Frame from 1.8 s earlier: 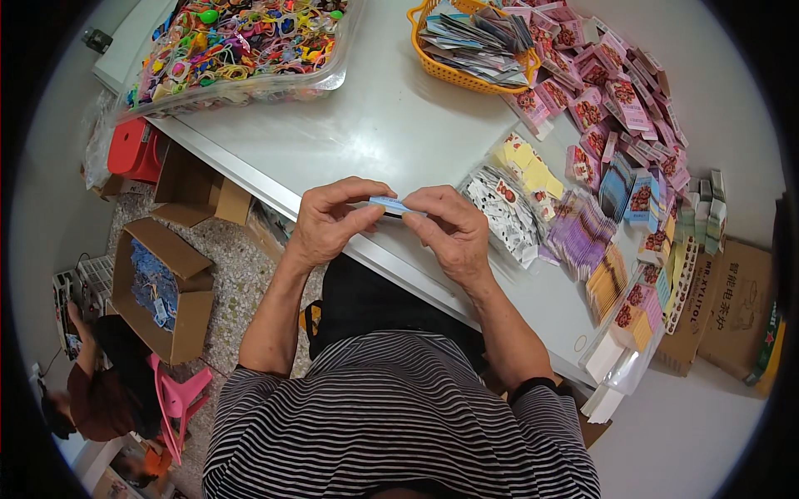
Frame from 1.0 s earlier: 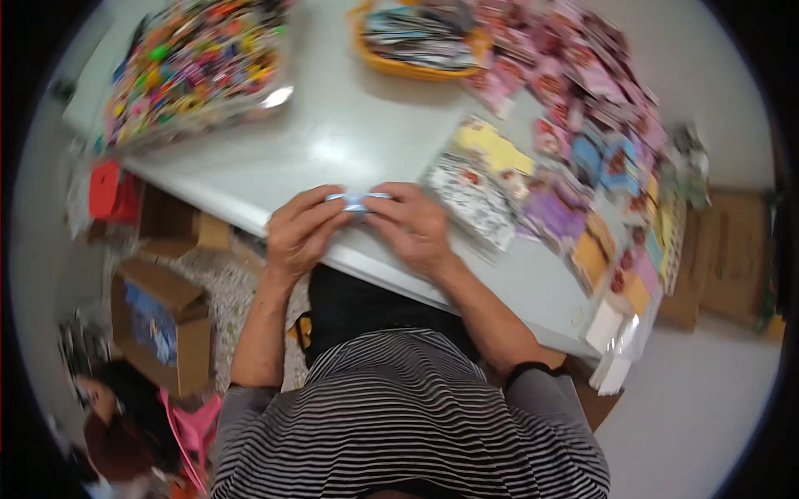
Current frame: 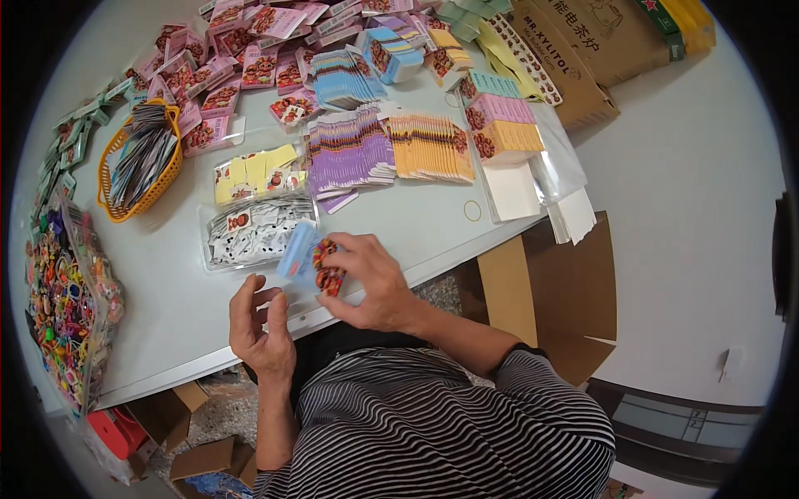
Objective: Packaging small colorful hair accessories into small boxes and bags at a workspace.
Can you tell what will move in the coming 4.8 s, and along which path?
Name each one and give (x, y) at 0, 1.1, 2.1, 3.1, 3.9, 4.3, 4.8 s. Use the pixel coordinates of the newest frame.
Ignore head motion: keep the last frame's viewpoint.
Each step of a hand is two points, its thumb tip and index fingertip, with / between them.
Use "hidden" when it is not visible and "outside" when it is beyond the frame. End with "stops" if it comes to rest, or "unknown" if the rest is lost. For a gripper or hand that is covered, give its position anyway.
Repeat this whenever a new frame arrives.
small blue cartoon box: (312, 261) (412, 232) stops
small blue cartoon box: hidden hidden hidden (372, 68) (290, 176) (233, 316) (244, 359)
left hand: (272, 297)/(256, 278) (228, 304)/(227, 300) (226, 301)/(228, 300) (224, 301)/(225, 300) (268, 304)/(193, 263) (239, 328)/(218, 260) (233, 374)/(251, 297)
right hand: (328, 294)/(330, 260) (427, 200)/(440, 183) (427, 166)/(433, 158) (378, 85)/(382, 76) (338, 194)/(322, 179) (283, 356)/(253, 300) (272, 354)/(224, 301)

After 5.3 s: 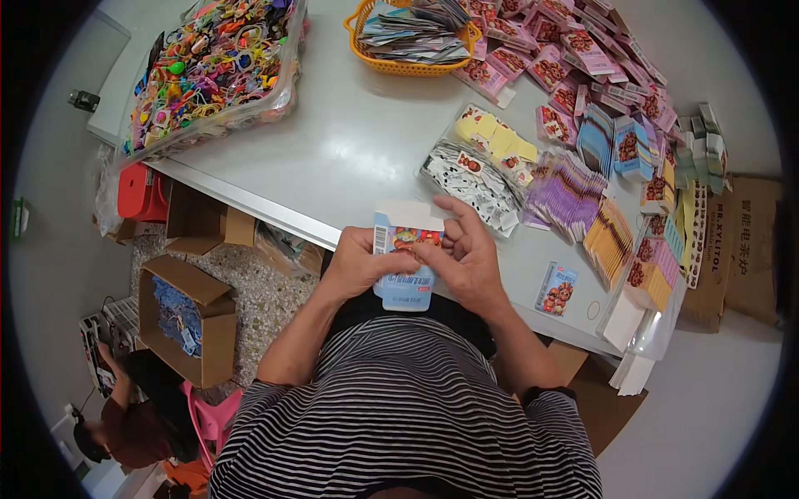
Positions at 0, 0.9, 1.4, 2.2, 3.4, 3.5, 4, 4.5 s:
small blue cartoon box: (407, 254) (371, 299) (372, 311) (379, 319) (339, 281) (320, 278) (311, 239) (359, 231)
left hand: (410, 266)/(413, 245) (354, 293)/(348, 283) (347, 303)/(332, 285) (361, 314)/(359, 296) (326, 300)/(309, 281) (297, 296)/(290, 282) (309, 247)/(313, 228) (367, 250)/(365, 215)
right hand: (420, 247)/(429, 208) (377, 276)/(371, 267) (374, 277)/(365, 260) (381, 285)/(374, 283) (365, 278)/(355, 272) (348, 281)/(336, 277) (371, 276)/(356, 266) (375, 180)/(371, 187)

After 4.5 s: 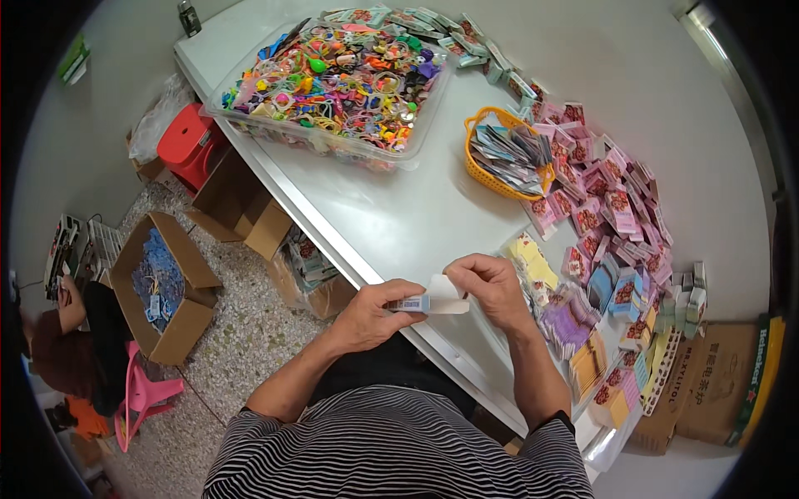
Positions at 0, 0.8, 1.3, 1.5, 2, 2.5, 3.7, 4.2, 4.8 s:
small blue cartoon box: (422, 301) (353, 268) (356, 255) (355, 262) (351, 248) (377, 229) (404, 244) (403, 259) (393, 243)
colorful hair tie: hidden (389, 95) (430, 62) (366, 84) (400, 90) (385, 193) hidden hidden hidden
left hand: (420, 318)/(426, 290) (351, 284)/(349, 266) (353, 269)/(352, 252) (354, 277)/(351, 258) (350, 265)/(347, 245) (374, 249)/(370, 227) (399, 263)/(397, 240) (396, 271)/(393, 245) (391, 266)/(386, 239)
right hand: (457, 268)/(448, 271) (396, 99)/(401, 98) (423, 39)/(413, 43) (367, 87)/(375, 84) (394, 93)/(404, 84) (400, 188)/(395, 175) (538, 146)/(538, 135) (551, 155)/(554, 150) (568, 148)/(570, 146)

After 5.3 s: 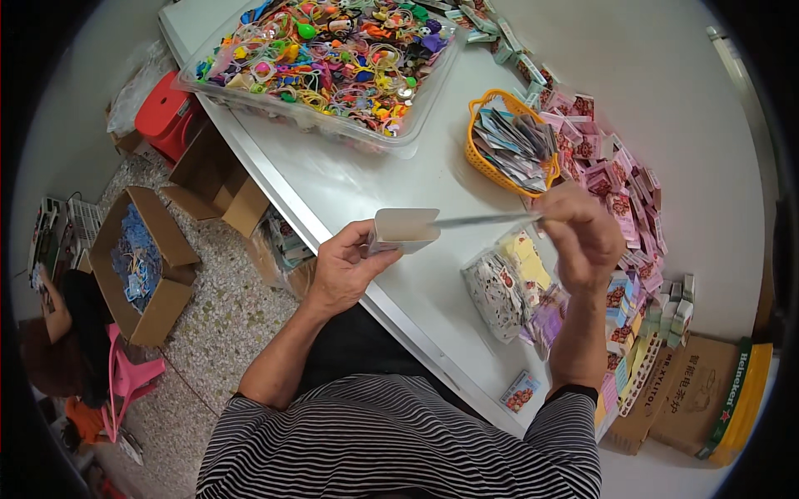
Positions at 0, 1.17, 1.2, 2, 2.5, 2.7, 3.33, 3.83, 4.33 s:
small blue cartoon box: (403, 232) (394, 239) (396, 241) (416, 247) (418, 250) (421, 254) (425, 258) (435, 263) (439, 277)
flat gray foil packet: (484, 220) (400, 216) (402, 220) (421, 234) (423, 238) (426, 241) (430, 245) (441, 256) (449, 272)
small yellow sticker: hidden hidden hidden (526, 250) (539, 248) (550, 242) (556, 237) (548, 247) hidden
left hand: (393, 257)/(391, 222) (385, 248)/(384, 230) (386, 250)/(386, 231) (404, 262)/(403, 240) (406, 266)/(406, 243) (407, 268)/(407, 245) (411, 273)/(412, 250) (419, 282)/(421, 256) (426, 301)/(430, 272)
right hand: (550, 213)/(550, 210) (543, 245)/(545, 233) (541, 252)/(542, 242) (519, 257)/(531, 246) (540, 256)/(542, 254) (555, 251)/(552, 251) (563, 246)/(553, 242) (557, 261)/(557, 251) (480, 297)/(475, 282)

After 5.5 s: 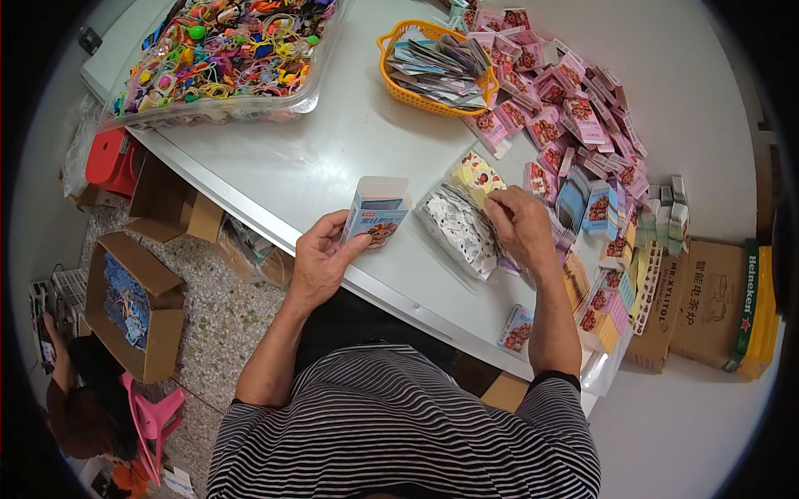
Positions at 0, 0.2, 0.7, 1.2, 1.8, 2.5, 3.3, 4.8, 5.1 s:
small blue cartoon box: hidden hidden hidden hidden hidden (380, 216) (388, 223) (367, 229) (364, 227)
flat gray foil packet: hidden hidden hidden hidden hidden (384, 204) (394, 218) hidden hidden
small white sticker: hidden hidden hidden (496, 224) (496, 231) (469, 236) (471, 213) hidden hidden
right hand: (493, 204)/(494, 199) (515, 197)/(516, 191) (490, 232)/(494, 224) (502, 230)/(503, 221) (510, 224)/(512, 222) (479, 239)/(480, 232) (479, 217)/(475, 215) (387, 231)/(376, 217) (389, 241)/(377, 229)

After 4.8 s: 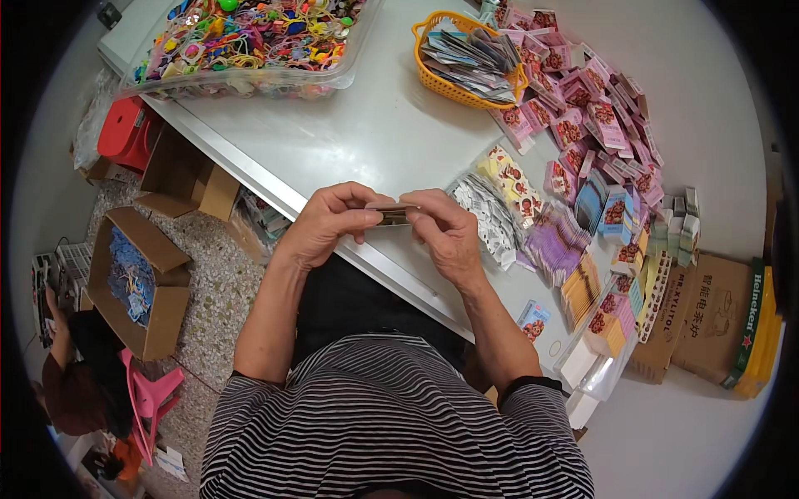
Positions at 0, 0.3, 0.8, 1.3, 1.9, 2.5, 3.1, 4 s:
small blue cartoon box: (392, 213) (390, 211) (391, 211) (389, 209) (475, 297) (540, 334) stops
left hand: (376, 214)/(385, 200) (374, 218)/(381, 198) (372, 214)/(383, 201) (369, 218)/(377, 206) (479, 286)/(481, 270) (390, 181)/(385, 171) (381, 180)/(379, 179) (433, 240)/(385, 159)
right hand: (413, 216)/(403, 201) (414, 226)/(404, 213) (411, 223)/(405, 209) (400, 231)/(397, 213) (458, 311)/(526, 279) (553, 328)/(568, 330) (605, 229)/(603, 231) (540, 259)/(548, 250)

